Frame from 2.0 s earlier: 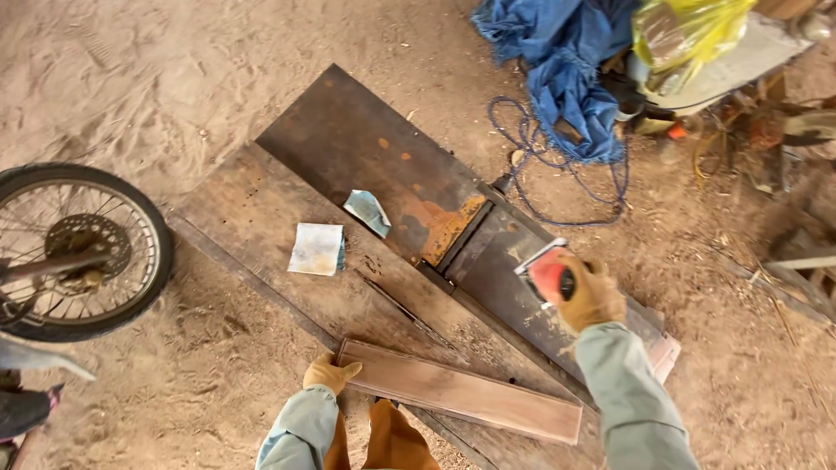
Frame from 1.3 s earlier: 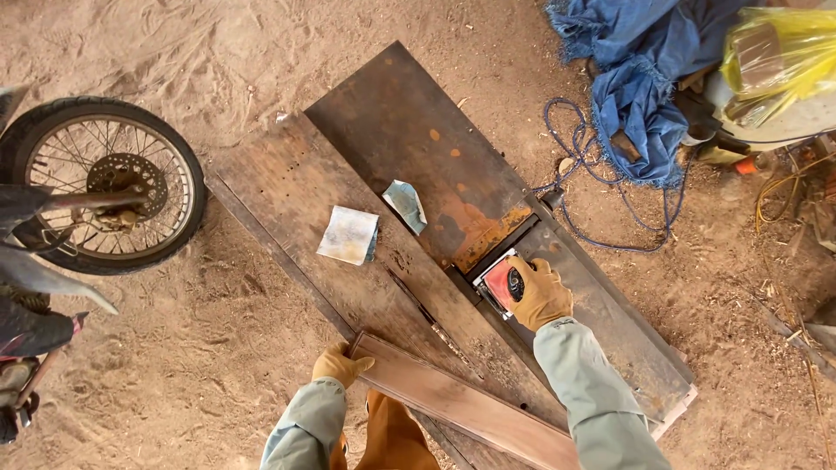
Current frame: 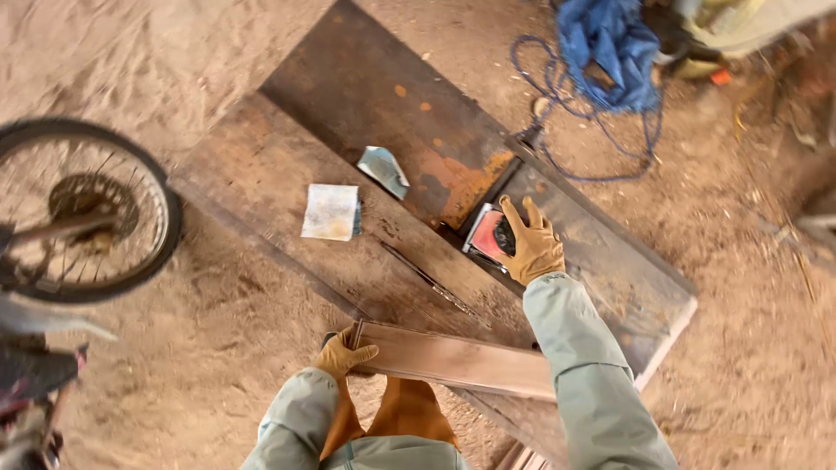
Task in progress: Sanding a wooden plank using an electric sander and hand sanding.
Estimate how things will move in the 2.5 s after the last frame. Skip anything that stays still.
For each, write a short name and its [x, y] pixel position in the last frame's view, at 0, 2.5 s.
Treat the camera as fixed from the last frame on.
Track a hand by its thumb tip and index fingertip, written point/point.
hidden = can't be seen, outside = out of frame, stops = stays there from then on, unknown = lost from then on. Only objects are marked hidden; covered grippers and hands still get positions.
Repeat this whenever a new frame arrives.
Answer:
right hand: [499, 253]/[506, 203] [508, 442]/[522, 439]

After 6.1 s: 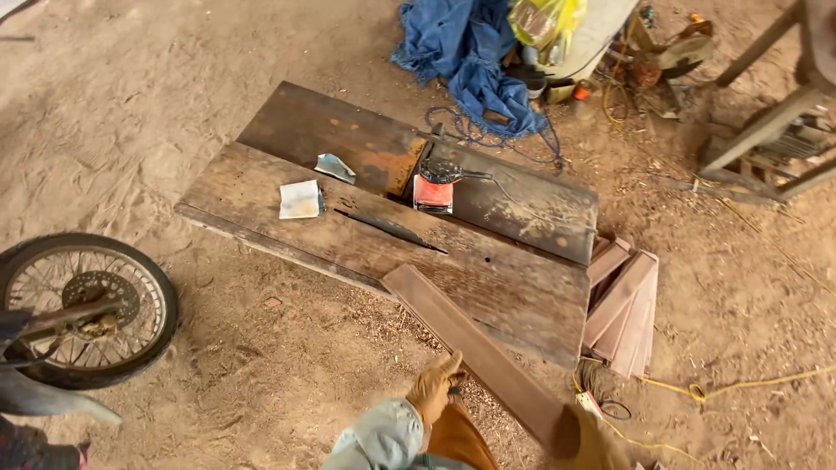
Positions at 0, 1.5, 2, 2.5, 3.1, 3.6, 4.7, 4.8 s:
long wooden plank: [481, 356] [467, 259] [467, 259] [467, 259] [487, 265] stops
white folded sandpaper sheet: [300, 200] [315, 178] [373, 221] [493, 282] [545, 274] [547, 223] [583, 240] [569, 242]
left hand: [453, 352]/[461, 355] [320, 213]/[323, 184] [356, 252]/[353, 254] [440, 291]/[441, 288] [409, 292]/[417, 250] [404, 290]/[415, 249] stops
right hand: outside/[566, 441] [405, 283]/[418, 259] [398, 268]/[430, 264] [501, 333]/[503, 333] [505, 325]/[506, 302] [509, 263]/[506, 266] [549, 275]/[547, 275] [541, 279]/[538, 277]

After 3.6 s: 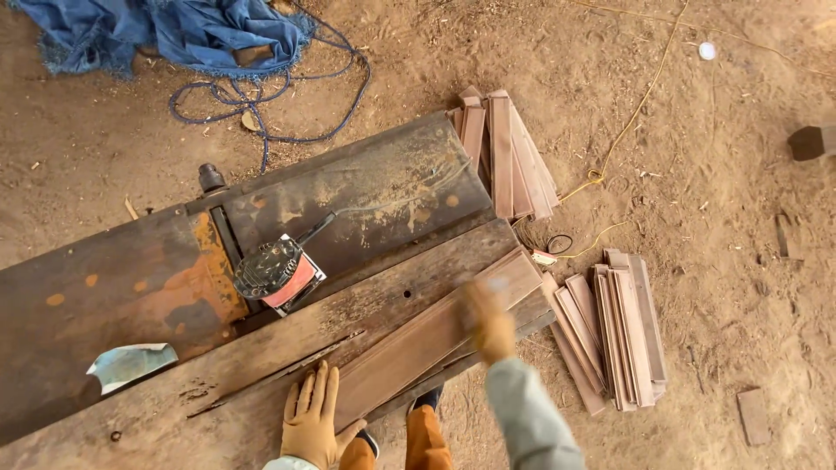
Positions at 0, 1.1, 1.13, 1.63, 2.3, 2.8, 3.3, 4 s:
long wooden plank: [425, 339] [426, 333] [427, 332] [434, 327] [431, 322] [428, 322] [429, 329] [440, 333]
white folded sandpaper sheet: [490, 291] [536, 259] [516, 263] [402, 331] [488, 281] [532, 283] [522, 265] [353, 374]
left hand: [365, 419]/[334, 365] [359, 415]/[330, 363] [360, 413]/[330, 363] [364, 408]/[335, 356] [366, 402]/[337, 352] [365, 402]/[335, 354] [364, 408]/[333, 358] [349, 418]/[319, 366]
right hand: [450, 300]/[444, 291] [494, 265]/[486, 256] [486, 271]/[477, 261] [424, 351]/[396, 325] [476, 316]/[462, 293] [506, 304]/[497, 281] [504, 277]/[504, 262] [414, 380]/[382, 353]

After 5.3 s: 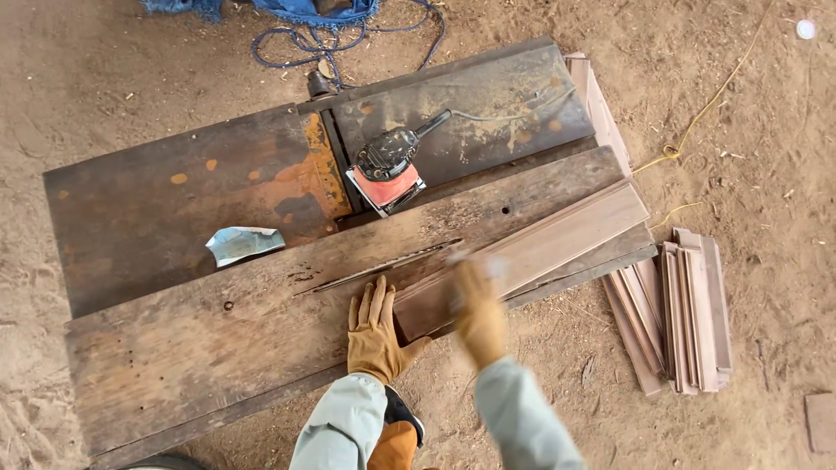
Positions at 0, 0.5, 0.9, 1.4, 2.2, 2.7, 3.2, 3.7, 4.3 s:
long wooden plank: [520, 258] [508, 261] [491, 263] [490, 273] [501, 284] [507, 270] [515, 269] [520, 265] [509, 275]
white folded sandpaper sheet: [479, 268] [448, 288] [548, 234] [556, 225] [653, 212] [619, 199] [617, 193] [625, 211] [625, 199]
left hand: [428, 338]/[386, 285] [423, 338]/[387, 282] [421, 332]/[383, 280] [414, 344]/[378, 292] [444, 361]/[405, 305] [607, 251]/[581, 206] [601, 245]/[590, 196] [605, 240]/[594, 192] [596, 242]/[571, 206]
right hand: [467, 293]/[460, 267] [465, 319]/[450, 285] [526, 256]/[520, 233] [543, 249]/[539, 231] [650, 214]/[640, 198] [621, 206]/[617, 196] [624, 210]/[617, 193] [630, 226]/[622, 209] [631, 208]/[623, 192]

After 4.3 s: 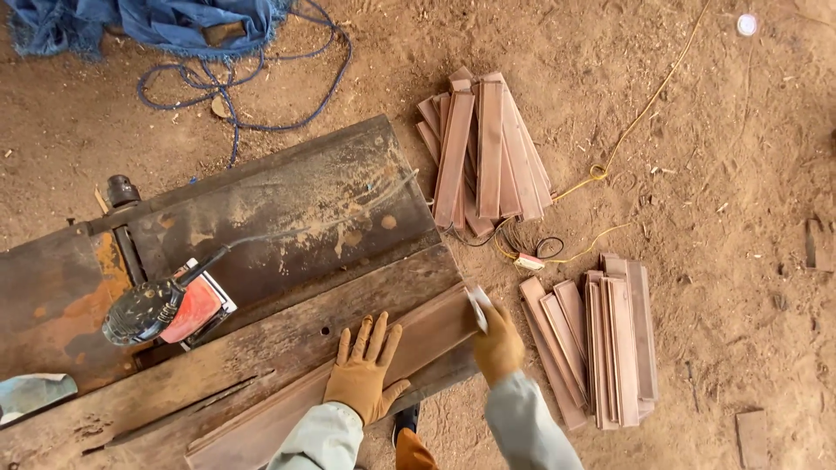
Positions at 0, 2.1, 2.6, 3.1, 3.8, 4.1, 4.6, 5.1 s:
long wooden plank: [336, 388] [352, 371] [357, 376] [357, 370] [354, 369] [353, 369] [363, 372] [362, 376]
white folded sandpaper sheet: [478, 305] [466, 325] [443, 347] [428, 367] [424, 358] [362, 396] [327, 409] [319, 413]
left hand: [409, 379]/[396, 323] outside/[241, 428] [287, 455]/[265, 397] [293, 444]/[271, 389] [293, 439]/[272, 386] [292, 441]/[271, 389] [286, 448]/[270, 395] [286, 449]/[271, 400]
right hand: [483, 318]/[478, 296] [435, 341]/[435, 318] [415, 387]/[390, 354] [437, 383]/[432, 350] [424, 377]/[420, 352] [379, 404]/[351, 380] [332, 429]/[322, 428] [320, 428]/[331, 430]

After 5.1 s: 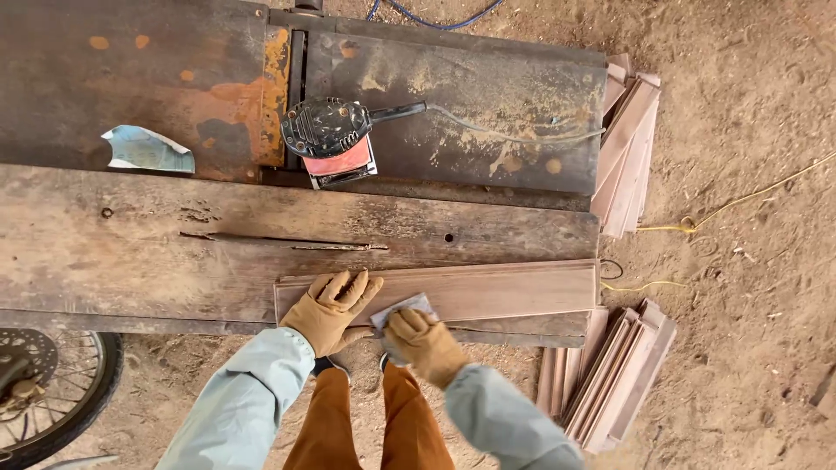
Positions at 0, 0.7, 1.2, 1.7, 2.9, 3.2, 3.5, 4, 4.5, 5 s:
long wooden plank: [436, 295] [433, 291] [432, 289] [434, 286] [432, 287] [440, 288] [442, 288] [434, 283] [429, 282] [427, 280]
white folded sandpaper sheet: [402, 312] [556, 302] [586, 300] [582, 300] [475, 297] [542, 305] [409, 313] [428, 303] [477, 297] [475, 300]
right hand: [403, 326]/[407, 331] [502, 312]/[498, 308] [472, 319]/[467, 306] [537, 297]/[535, 293] [497, 296]/[487, 297] [482, 319]/[479, 309] [406, 318]/[407, 313] [446, 318]/[436, 315] [478, 297]/[471, 301] [468, 303]/[470, 293]

